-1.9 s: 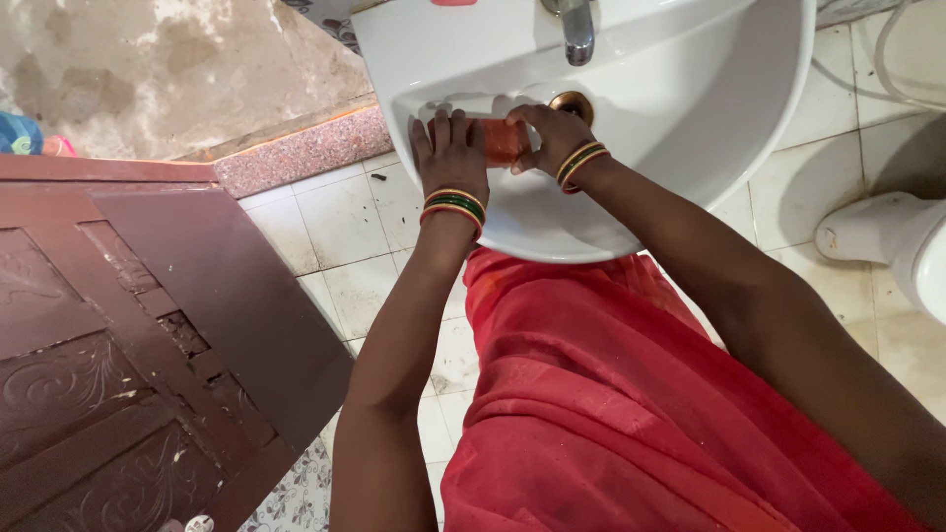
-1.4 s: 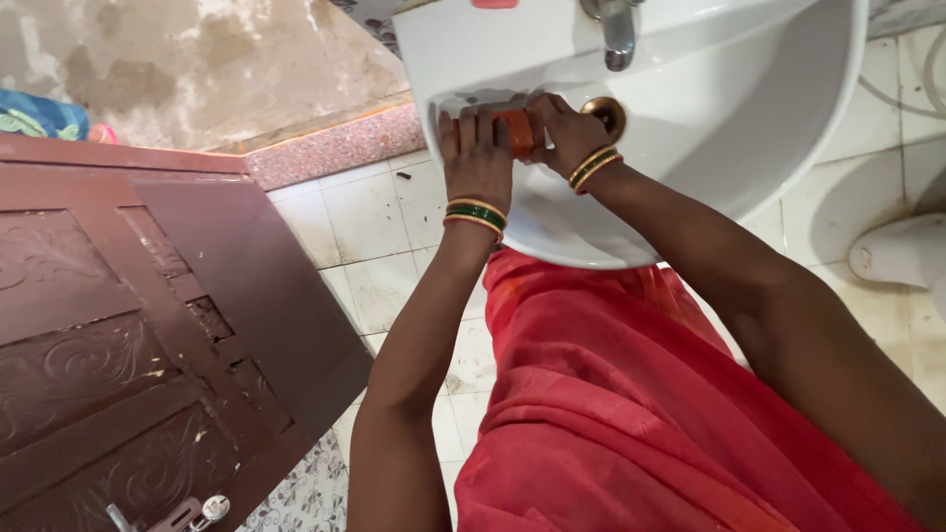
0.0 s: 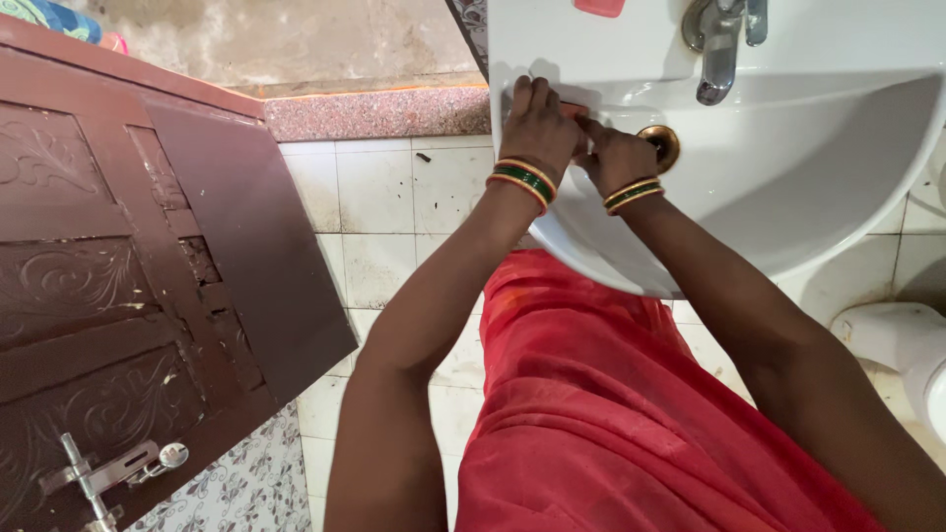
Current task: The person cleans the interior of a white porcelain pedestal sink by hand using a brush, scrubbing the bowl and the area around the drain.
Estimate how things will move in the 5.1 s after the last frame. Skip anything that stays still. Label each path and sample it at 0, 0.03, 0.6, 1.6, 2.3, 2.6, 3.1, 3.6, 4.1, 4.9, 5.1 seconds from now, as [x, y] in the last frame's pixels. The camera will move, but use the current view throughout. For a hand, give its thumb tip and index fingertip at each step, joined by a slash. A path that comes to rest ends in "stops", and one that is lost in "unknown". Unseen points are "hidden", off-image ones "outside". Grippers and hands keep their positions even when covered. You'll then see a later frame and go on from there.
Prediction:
orange scrub brush with white bristles: [568, 117] [568, 117] [578, 143] [580, 142] [579, 161] [579, 160] [568, 209] [570, 208] [551, 131] [552, 45] [551, 54]
left hand: [567, 151]/[560, 148] [575, 150]/[561, 138] [575, 141]/[565, 136] [569, 165]/[559, 154] [570, 167]/[564, 162] [584, 177]/[563, 169] [581, 211]/[556, 205] [568, 222]/[556, 204] [511, 171]/[521, 108] [513, 80]/[522, 24] [512, 92]/[521, 33]
right hand: [578, 161]/[583, 121] [582, 157]/[584, 120] [587, 162]/[587, 138] [606, 159]/[599, 124] [599, 178]/[587, 142] [583, 170]/[584, 150] [590, 221]/[577, 197] [590, 232]/[584, 195] [577, 172]/[595, 103] [574, 88]/[592, 33] [578, 92]/[589, 34]

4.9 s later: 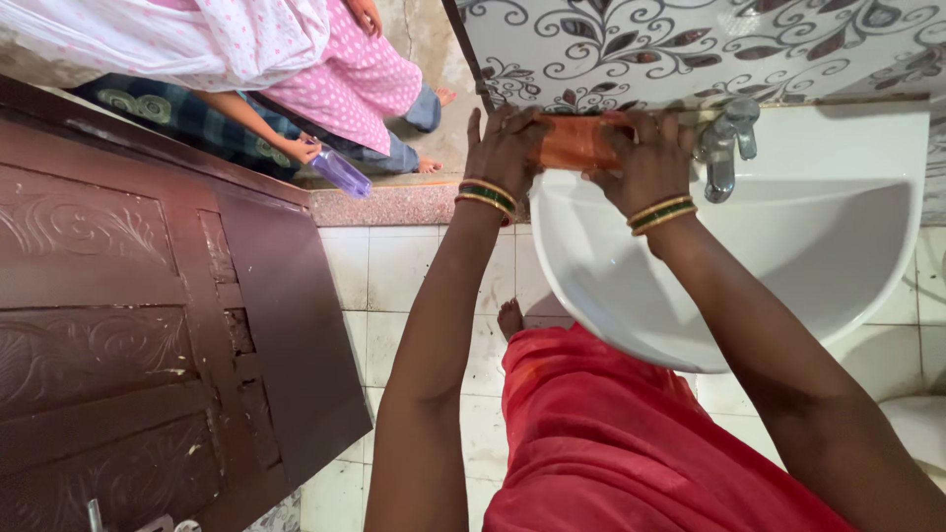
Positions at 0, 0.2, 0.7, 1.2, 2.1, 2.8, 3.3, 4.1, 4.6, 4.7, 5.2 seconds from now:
orange scrub brush with white bristles: [573, 143] [572, 150] [559, 193] [559, 197] [597, 283] [623, 291] [607, 305] [603, 288] [626, 318] [610, 297] [649, 313]
left hand: [539, 167]/[549, 126] [537, 177]/[548, 133] [527, 223]/[534, 177] [545, 197]/[550, 176] [587, 288]/[564, 274] [596, 281]/[584, 284] [573, 293]/[566, 288] [595, 298]/[577, 289] [610, 319]/[593, 301] [588, 292]/[576, 280] [648, 313]/[612, 293]
right hand: [590, 178]/[606, 137] [593, 181]/[604, 138] [577, 224]/[581, 175] [562, 236]/[584, 186] [629, 307]/[607, 275] [656, 302]/[635, 277] [649, 313]/[624, 291] [640, 302]/[621, 280] [668, 329]/[647, 308] [651, 318]/[631, 296] [699, 317]/[664, 297]

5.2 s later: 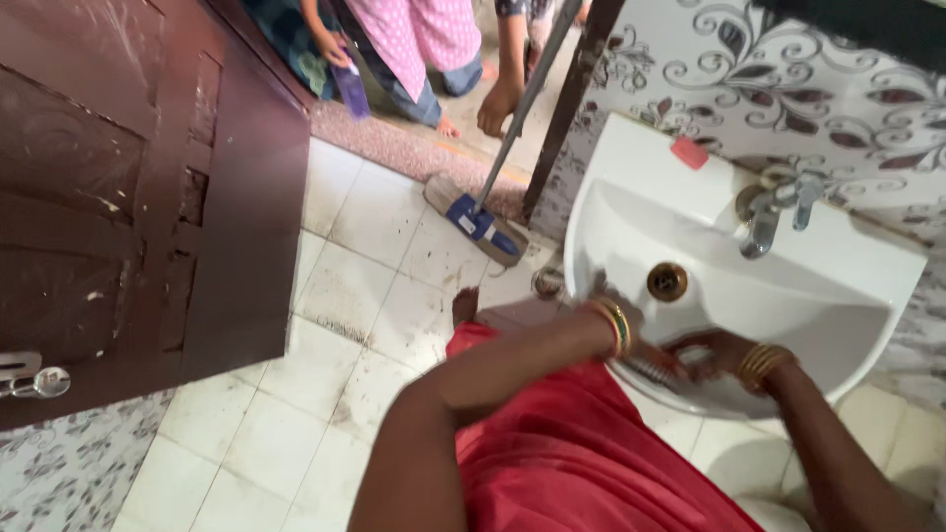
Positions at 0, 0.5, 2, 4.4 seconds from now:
orange scrub brush with white bristles: [650, 359] [636, 255] [787, 345] [629, 292]
left hand: [659, 358]/[626, 326] [615, 259]/[615, 218] [725, 363]/[756, 339] [366, 358]/[342, 380]
right hand: [692, 381]/[663, 351] [623, 275]/[629, 252] [811, 371]/[828, 347] [636, 326]/[633, 315]

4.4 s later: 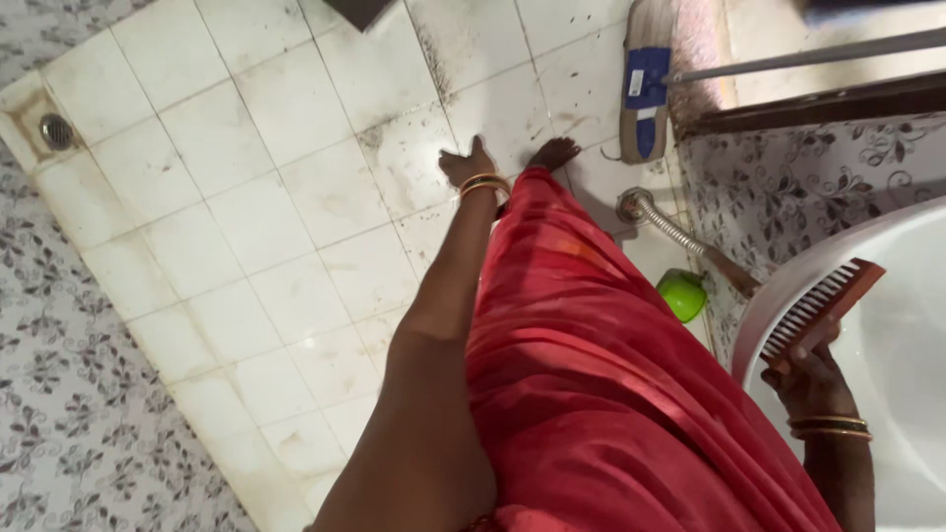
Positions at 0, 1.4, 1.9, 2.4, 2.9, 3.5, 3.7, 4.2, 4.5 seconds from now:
orange scrub brush with white bristles: [822, 315] [792, 413] [791, 380] [771, 403] [759, 375] [826, 326] [797, 415] [807, 361] [872, 452]
left hand: [504, 137]/[461, 136] [788, 386]/[783, 370] [813, 386]/[805, 342] [788, 411]/[782, 373] [774, 368]/[774, 337] [835, 331]/[848, 305] [809, 414]/[800, 377] [811, 355]/[824, 343] [832, 430]/[914, 436]
right hand: [794, 346]/[794, 333] [793, 450]/[804, 416] [781, 409]/[797, 374] [773, 432]/[773, 400] [766, 402]/[769, 382] [797, 346]/[840, 332] [802, 449]/[809, 418] [759, 375]/[820, 360] [823, 475]/[883, 479]

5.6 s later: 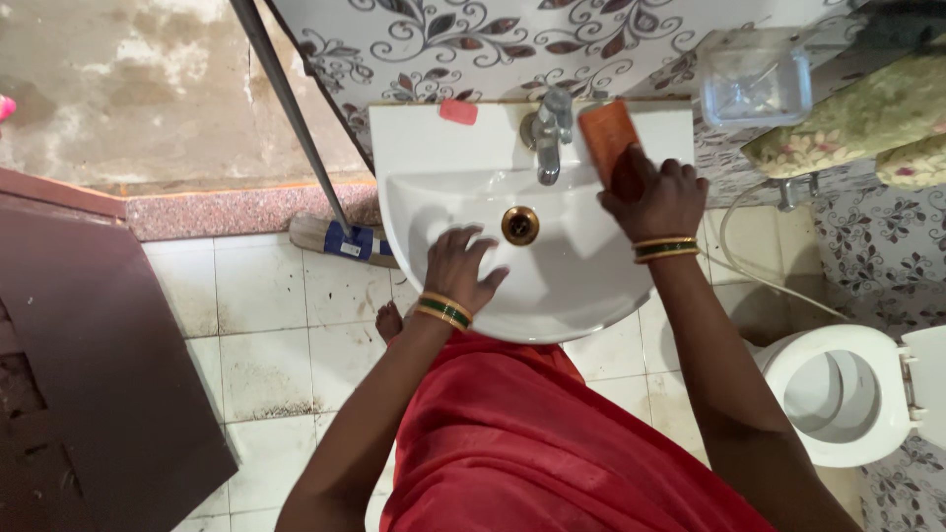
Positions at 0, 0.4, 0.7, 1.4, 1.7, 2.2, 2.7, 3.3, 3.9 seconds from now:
orange scrub brush with white bristles: [615, 151] [575, 232] [560, 235] [584, 221] [607, 234] [564, 238] [591, 217] [524, 223] [544, 234]
left hand: [504, 269]/[492, 240] [556, 140]/[565, 102] [574, 139]/[572, 104] [525, 189]/[528, 194] [537, 177]/[546, 183] [578, 70]/[568, 86] [510, 181]/[514, 185] [460, 127]/[470, 134] [510, 177]/[516, 180]
right hand: [603, 202]/[637, 149] [578, 254]/[594, 222] [569, 246]/[572, 229] [595, 239]/[588, 225] [616, 250]/[606, 236] [576, 252]/[575, 236] [595, 238]/[597, 221] [536, 241]/[536, 226] [553, 246]/[551, 231]

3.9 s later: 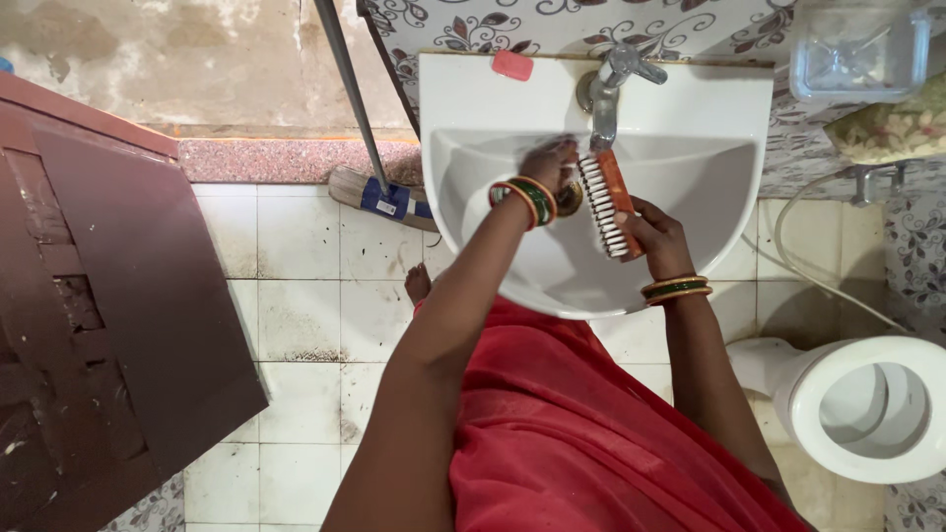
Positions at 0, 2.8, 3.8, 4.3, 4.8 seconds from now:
orange scrub brush with white bristles: [610, 204] [599, 235] [541, 234] [609, 232] [587, 237]
left hand: [574, 141]/[579, 145] [373, 182]/[364, 174] [350, 372]/[352, 367] [293, 353]/[335, 315] [353, 363]/[361, 358]
right hand: [621, 217]/[618, 202] [615, 266]/[618, 230] [563, 258]/[549, 229] [629, 260]/[623, 225] [605, 263]/[599, 221]

